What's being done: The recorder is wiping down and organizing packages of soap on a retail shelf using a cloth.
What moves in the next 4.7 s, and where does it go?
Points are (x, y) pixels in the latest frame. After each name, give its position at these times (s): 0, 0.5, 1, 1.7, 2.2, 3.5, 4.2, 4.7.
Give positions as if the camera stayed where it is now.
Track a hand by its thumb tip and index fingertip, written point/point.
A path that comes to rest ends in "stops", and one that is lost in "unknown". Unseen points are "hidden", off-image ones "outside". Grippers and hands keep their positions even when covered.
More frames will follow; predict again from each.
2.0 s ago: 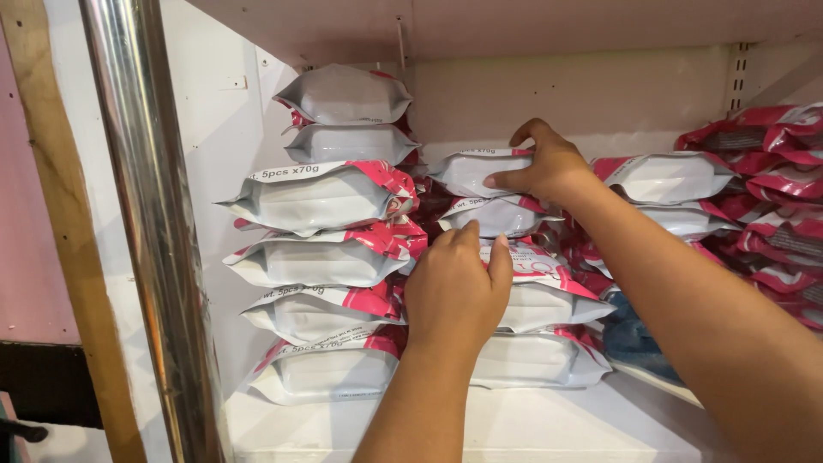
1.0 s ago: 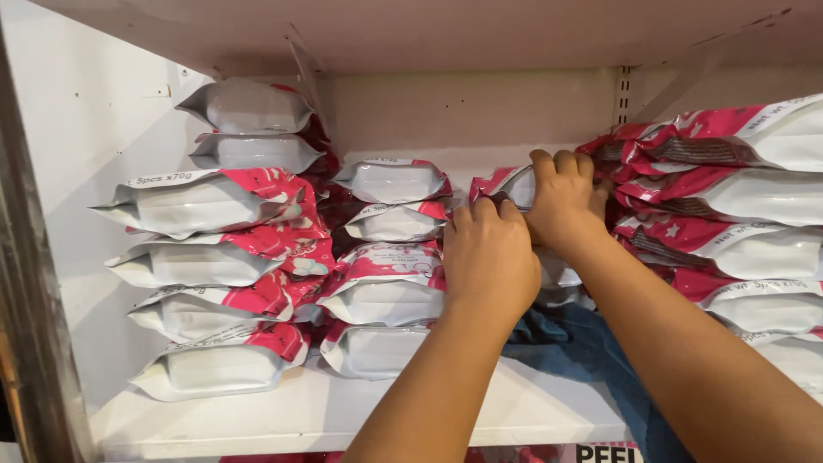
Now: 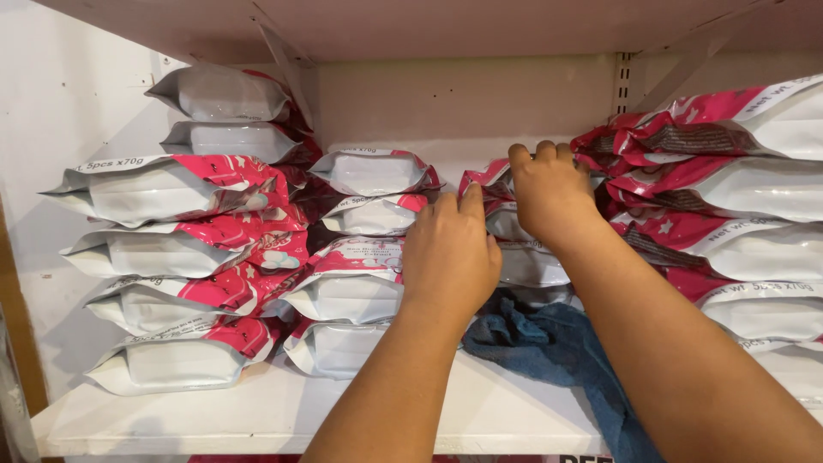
pink and white soap pouch: (514, 180) (506, 162) (504, 147) (421, 333) outside outside hidden outside
blue cloth: (553, 347) (553, 347) (553, 347) (651, 432) (600, 360) outside outside outside
left hand: (488, 241)/(471, 186) (472, 216)/(465, 178) (407, 136)/(476, 138) (419, 316)/(378, 207) outside/(192, 321) outside outside outside
right hand: (529, 199)/(525, 155) (514, 186)/(515, 144) (496, 222)/(499, 148) (564, 347)/(588, 254) (578, 353)/(582, 318) outside/(382, 430) outside outside

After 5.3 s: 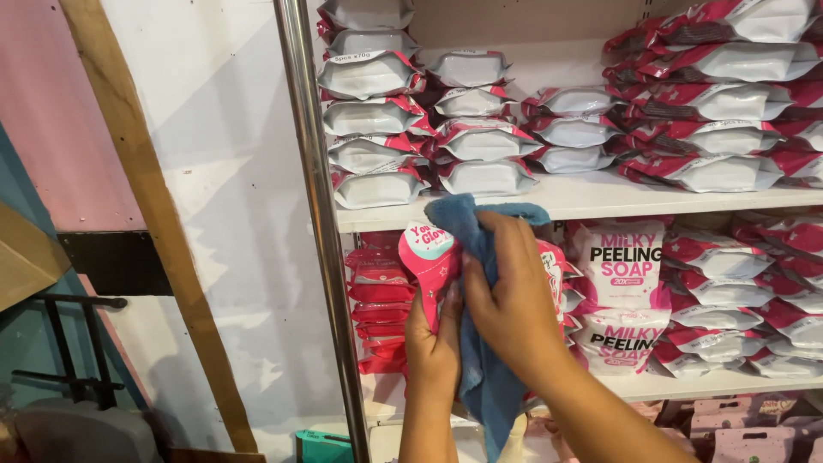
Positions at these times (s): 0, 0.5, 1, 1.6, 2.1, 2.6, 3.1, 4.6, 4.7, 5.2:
pink and white soap pouch: (469, 302) (472, 302) (470, 301) (478, 274) (431, 267) (426, 273) (420, 281) (399, 286) (393, 286) (428, 277)
blue cloth: (486, 302) (513, 296) (527, 289) (560, 244) (591, 305) (507, 307) (515, 284) (507, 340) (489, 372) (496, 374)
left hand: (454, 295)/(452, 269) (441, 296)/(440, 280) (436, 300)/(440, 282) (517, 325)/(501, 296) (455, 291)/(442, 272) (455, 301)/(442, 280) (452, 312)/(427, 286) (417, 300)/(390, 279) (407, 302)/(380, 285) (433, 305)/(393, 283)
right hand: (470, 263)/(478, 218) (497, 266)/(505, 231) (510, 284)/(541, 224) (546, 198)/(562, 170) (572, 267)/(559, 256) (486, 272)/(528, 233) (511, 270)/(534, 227) (500, 289)/(512, 254) (496, 325)/(495, 287) (552, 294)/(523, 264)

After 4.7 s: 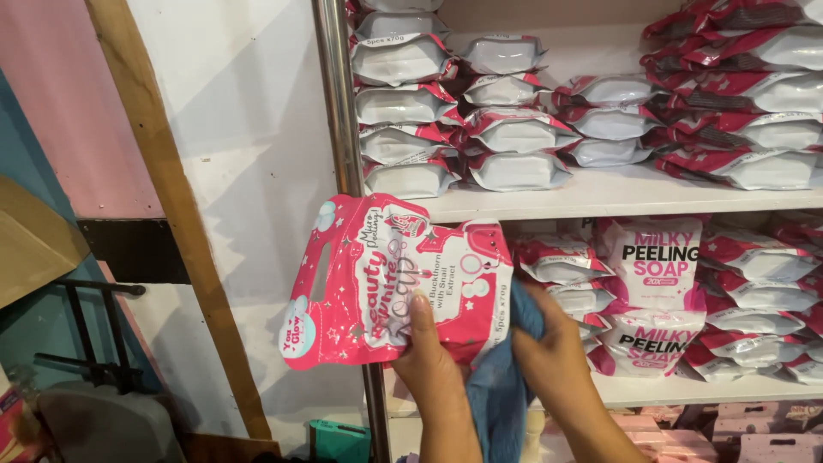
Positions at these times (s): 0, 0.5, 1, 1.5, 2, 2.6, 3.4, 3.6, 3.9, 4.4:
pink and white soap pouch: (405, 283) (441, 275) (490, 287) (486, 288) (478, 296) (466, 293) (491, 312) (466, 269) (510, 224) (620, 142)
blue cloth: (502, 373) (507, 373) (563, 303) (527, 276) (534, 267) (525, 284) (565, 268) (606, 241) (655, 172) (798, 165)
left hand: (420, 299)/(392, 282) (446, 303)/(405, 279) (473, 296)/(430, 249) (501, 335)/(489, 281) (488, 339)/(482, 297) (478, 335)/(468, 293) (460, 332)/(485, 313) (421, 292)/(440, 286) (465, 229)/(482, 209) (682, 123)/(586, 104)
right hand: (510, 325)/(509, 286) (569, 295)/(538, 263) (517, 348)/(594, 283) (504, 241)/(495, 197) (514, 256)/(484, 224) (518, 272)/(505, 234) (541, 240)/(535, 207) (585, 214)/(571, 189) (625, 160)/(633, 128) (633, 271)/(624, 172)

